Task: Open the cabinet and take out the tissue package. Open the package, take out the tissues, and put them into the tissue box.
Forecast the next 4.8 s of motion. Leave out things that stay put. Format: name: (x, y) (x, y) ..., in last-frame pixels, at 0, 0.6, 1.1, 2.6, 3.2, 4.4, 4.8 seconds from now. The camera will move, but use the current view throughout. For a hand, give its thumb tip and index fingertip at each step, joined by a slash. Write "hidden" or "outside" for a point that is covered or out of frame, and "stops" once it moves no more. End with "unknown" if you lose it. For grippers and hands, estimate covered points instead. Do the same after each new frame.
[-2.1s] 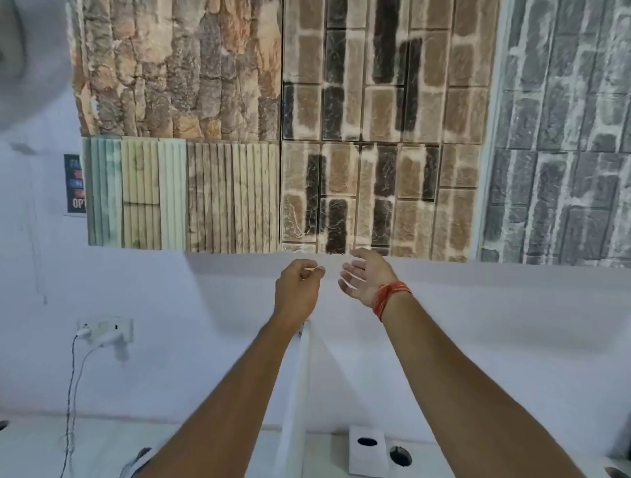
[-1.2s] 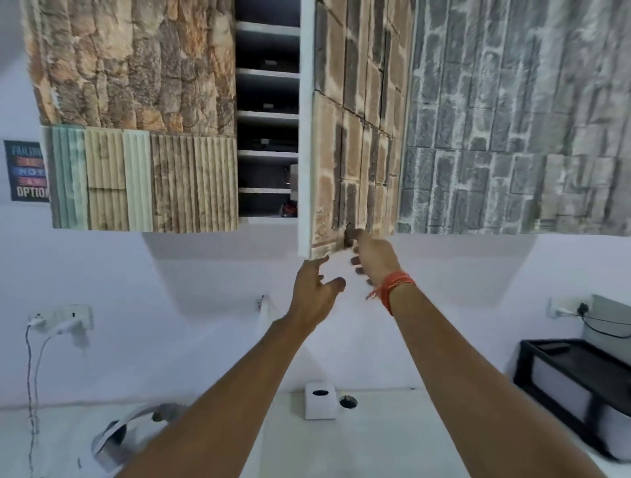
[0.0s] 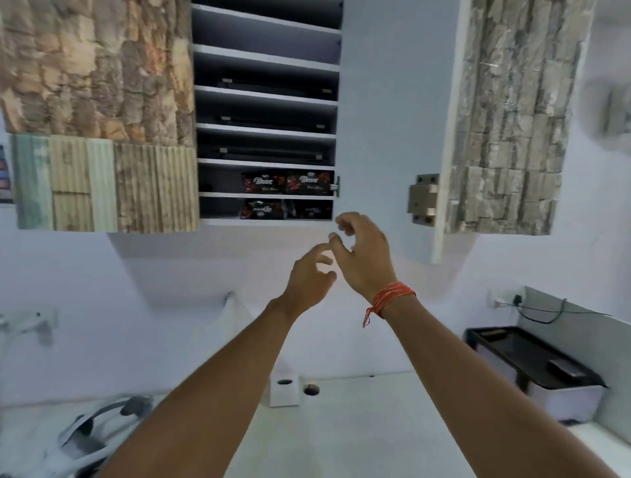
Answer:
clear and black Dove tissue package: (263, 209) (263, 209) (254, 208) (254, 229) (266, 337) (265, 408) (267, 415)
left hand: (333, 271)/(334, 245) (240, 238)/(240, 237) (253, 246)/(252, 249) (266, 276)/(267, 278) (259, 347)/(267, 351) (249, 426)/(258, 419) (249, 430)/(255, 425)
right hand: (334, 234)/(336, 223) (256, 217)/(274, 206) (255, 211)/(274, 205) (262, 251)/(259, 249) (267, 373)/(266, 368) (276, 393)/(278, 397) (275, 404)/(276, 413)

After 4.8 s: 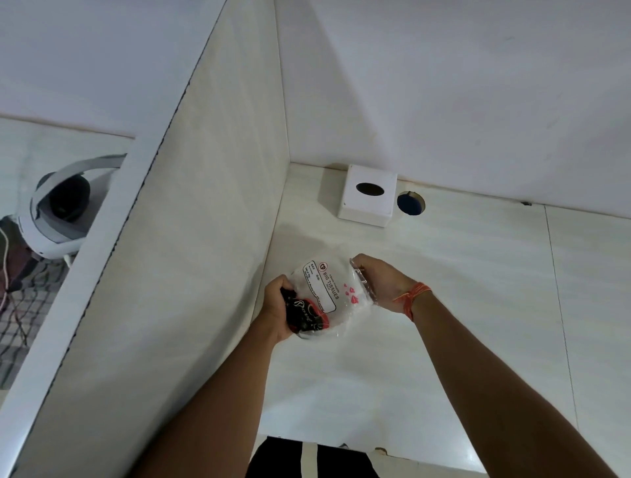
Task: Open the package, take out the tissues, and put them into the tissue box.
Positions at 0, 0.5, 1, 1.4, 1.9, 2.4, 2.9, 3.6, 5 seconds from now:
clear and black Dove tissue package: (325, 296) (314, 300) (313, 297) (314, 316) (330, 323) stops
stack of white tissues: hidden (335, 294) (382, 267) (332, 280) (329, 291) (329, 291) (329, 291) (329, 291) (329, 281)
white tissue box with oval slot: (369, 195) (369, 195) (369, 195) (369, 195) (369, 195) (366, 210) (373, 241) (397, 238) (398, 275)
gray square tissue box lid: hidden hidden hidden hidden hidden hidden (353, 248) (342, 239) (328, 229)
left hand: (296, 288)/(305, 292) (289, 280)/(293, 288) (284, 280)/(289, 288) (286, 268)/(289, 277) (306, 240)/(283, 232) (327, 226)/(314, 216) (355, 209)/(361, 236) (332, 218)/(349, 231) (331, 293)/(296, 271)
right hand: (347, 264)/(345, 277) (341, 274)/(335, 278) (381, 258)/(378, 253) (339, 272)/(337, 268) (343, 240)/(365, 225) (363, 223)/(374, 207) (388, 234)/(377, 234) (428, 223)/(409, 234) (429, 274)/(414, 278)

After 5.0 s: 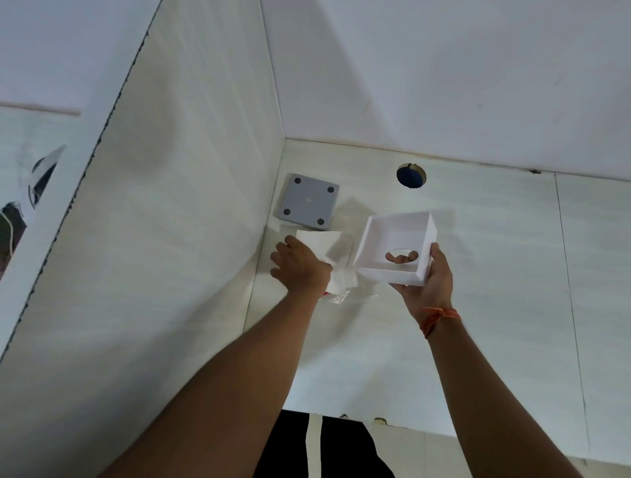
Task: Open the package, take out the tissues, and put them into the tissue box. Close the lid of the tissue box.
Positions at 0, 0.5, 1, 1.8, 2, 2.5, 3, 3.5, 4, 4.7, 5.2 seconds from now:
stack of white tissues: (325, 256) (332, 254) (319, 213) (349, 250) (354, 254) (357, 264) (354, 263) (342, 263) (353, 265) hidden hidden
white tissue box with oval slot: (396, 248) (404, 251) (371, 251) (354, 281) (356, 281) (358, 268) (355, 265) (349, 261) (358, 277) stops
gray square tissue box lid: (308, 201) (308, 201) (308, 201) (308, 201) (308, 201) (308, 201) (308, 201) (308, 201) (320, 191) (371, 262) (366, 265)
left hand: (328, 269)/(292, 248) (335, 263)/(317, 255) (322, 227)/(318, 211) (363, 255)/(343, 237) (348, 239)/(338, 239) (342, 253)/(321, 255) (346, 260)/(340, 246) (324, 233)/(322, 218) (309, 198)/(296, 198) (334, 253)/(334, 267) (332, 255)/(332, 267)
right hand: (427, 245)/(412, 250) (434, 247)/(419, 253) (399, 241)/(379, 249) (374, 224)/(364, 234) (377, 251)/(381, 240) (376, 259)/(393, 251) (377, 269)/(376, 245) (360, 257)/(358, 239) (373, 226)/(373, 217) (397, 262)/(395, 253) (392, 266)/(387, 261)

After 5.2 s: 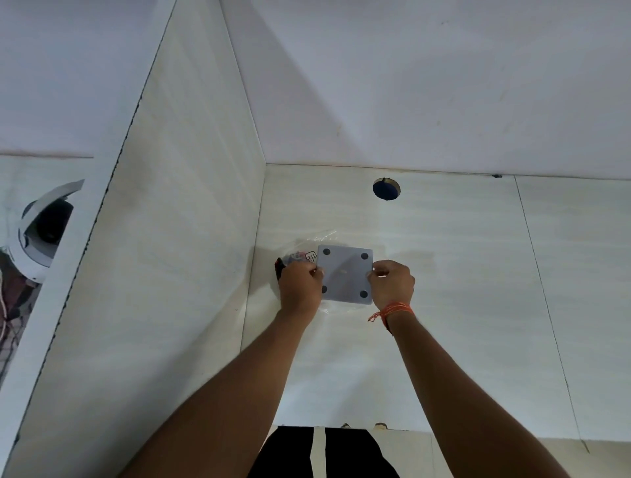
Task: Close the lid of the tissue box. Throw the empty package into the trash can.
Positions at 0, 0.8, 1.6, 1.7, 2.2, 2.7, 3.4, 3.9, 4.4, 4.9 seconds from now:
clear and black Dove tissue package: (294, 259) (294, 259) (294, 259) (294, 259) (294, 259) (328, 275) outside outside outside outside
white tissue box with oval slot: (345, 282) (345, 276) (341, 228) (342, 223) (337, 190) (336, 192) (336, 192) (336, 192) (336, 192) hidden
left hand: (320, 269)/(321, 280) (323, 269)/(318, 271) (310, 221)/(313, 217) (314, 215)/(319, 212) (311, 192)/(316, 190) (291, 270)/(297, 264) (365, 389)/(361, 383) outside/(393, 456) outside (463, 397)/(466, 389)
right hand: (376, 273)/(371, 269) (370, 271)/(375, 266) (369, 216)/(362, 226) (368, 211)/(362, 223) (360, 187)/(353, 188) (347, 287)/(357, 280) (386, 348)/(383, 333) outside/(422, 466) outside (479, 416)/(485, 404)

